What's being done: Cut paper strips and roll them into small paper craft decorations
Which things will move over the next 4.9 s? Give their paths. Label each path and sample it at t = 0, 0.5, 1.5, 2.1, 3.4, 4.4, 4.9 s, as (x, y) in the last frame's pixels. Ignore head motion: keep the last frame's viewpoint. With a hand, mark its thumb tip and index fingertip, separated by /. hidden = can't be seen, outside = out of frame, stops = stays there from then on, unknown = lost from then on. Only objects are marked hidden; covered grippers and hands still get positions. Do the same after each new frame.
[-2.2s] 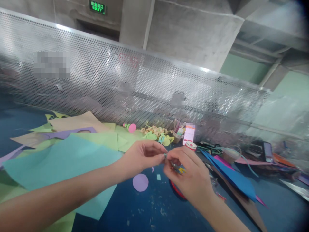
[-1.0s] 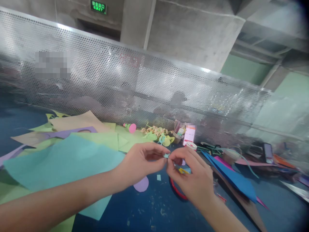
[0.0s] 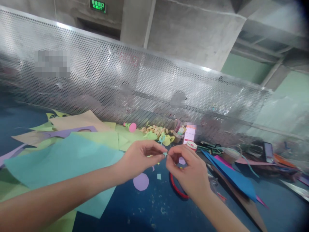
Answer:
purple paper circle: (141, 182) (141, 182) (143, 172) (146, 173) (152, 172) stops
teal paper sheet: (66, 163) (66, 163) (66, 163) (73, 168) (72, 135) (79, 146) (70, 139)
small light green paper sheet: hidden (133, 143) (133, 143) (133, 143) (133, 143) (131, 138) (167, 126)
large light green paper sheet: (56, 222) (56, 222) (56, 222) (56, 222) (50, 204) (65, 204) (63, 188)
left hand: (163, 157)/(166, 153) (150, 171)/(151, 166) (137, 159)/(140, 162) (122, 149)/(117, 155) (91, 102)/(93, 100) (109, 123)/(111, 121) outside/(143, 217)
right hand: (171, 157)/(170, 158) (167, 161)/(165, 163) (151, 172)/(148, 166) (148, 173)/(149, 167) (99, 230)/(100, 211) (141, 137)/(138, 124) (178, 130)/(181, 120)

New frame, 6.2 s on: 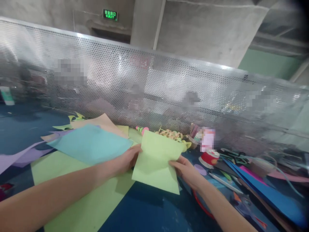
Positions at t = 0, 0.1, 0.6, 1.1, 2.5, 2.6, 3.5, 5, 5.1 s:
small light green paper sheet: (158, 161) (158, 167) (159, 164) (158, 164) (150, 166) stops
right hand: (169, 161)/(165, 155) (169, 160)/(165, 157) (177, 150)/(171, 146) (169, 157)/(170, 151) (143, 131)/(144, 129) (147, 130)/(147, 129) (145, 133)/(146, 132) unknown

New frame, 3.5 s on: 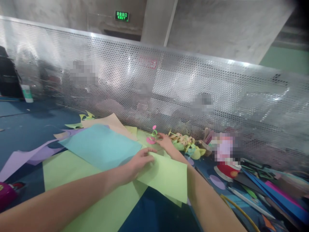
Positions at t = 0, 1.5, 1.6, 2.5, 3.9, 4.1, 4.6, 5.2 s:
small light green paper sheet: (165, 177) (166, 177) (166, 177) (166, 172) (175, 171) (175, 170) (174, 171) (174, 172)
left hand: (152, 160)/(156, 152) (153, 160)/(156, 152) (153, 160)/(156, 152) (153, 160)/(155, 151) (160, 161)/(161, 160) (159, 159)/(159, 159) (160, 161)/(159, 162) (160, 160)/(158, 158)

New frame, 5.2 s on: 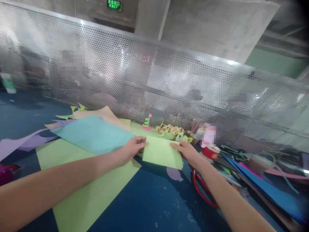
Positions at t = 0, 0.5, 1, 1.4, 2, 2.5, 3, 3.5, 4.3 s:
small light green paper sheet: (162, 153) (163, 154) (163, 153) (163, 154) (166, 156) (173, 163) (176, 175) (175, 175) (169, 171)
left hand: (150, 143)/(149, 142) (150, 138)/(146, 145) (150, 139)/(146, 146) (150, 140)/(149, 144) (152, 142)/(151, 146) (161, 143)/(156, 145) (164, 150)/(160, 149) (164, 150)/(160, 149) (161, 146)/(157, 150)
right hand: (170, 144)/(168, 144) (170, 144)/(168, 145) (171, 144)/(169, 145) (171, 144)/(170, 144) (173, 144)/(172, 145) (179, 135)/(175, 139) (169, 152)/(168, 154) stops

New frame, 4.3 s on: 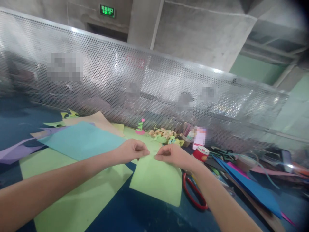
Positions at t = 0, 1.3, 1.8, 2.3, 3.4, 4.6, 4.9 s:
small light green paper sheet: (157, 178) (153, 163) (138, 160) (139, 163) hidden (139, 166) (139, 166)
left hand: (150, 153)/(146, 157) (144, 153)/(144, 154) (139, 143)/(141, 150) (139, 144)/(136, 147) unknown
right hand: (155, 159)/(157, 161) (175, 132)/(160, 142) (145, 154)/(143, 155) (146, 153)/(149, 160) (173, 139)/(174, 140) (175, 137)/(174, 136) (175, 137)/(174, 136)

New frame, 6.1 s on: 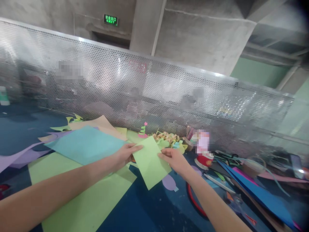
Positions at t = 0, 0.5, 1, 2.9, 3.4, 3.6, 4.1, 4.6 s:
small light green paper sheet: (151, 162) (153, 162) (162, 166) (159, 146) (156, 144) (154, 148) (154, 142) (154, 143)
left hand: (144, 147)/(145, 151) (145, 148)/(147, 151) (147, 150)/(149, 156) (150, 157)/(152, 160) (151, 159)/(152, 163) (150, 161)/(151, 165) (150, 157)/(152, 156) (150, 157)/(151, 159)
right hand: (157, 154)/(160, 158) (158, 150)/(157, 152) (162, 149)/(162, 149) (151, 159)/(143, 160) (152, 158)/(144, 165) (150, 159)/(143, 167) (157, 150)/(151, 156) (171, 142)/(166, 142)

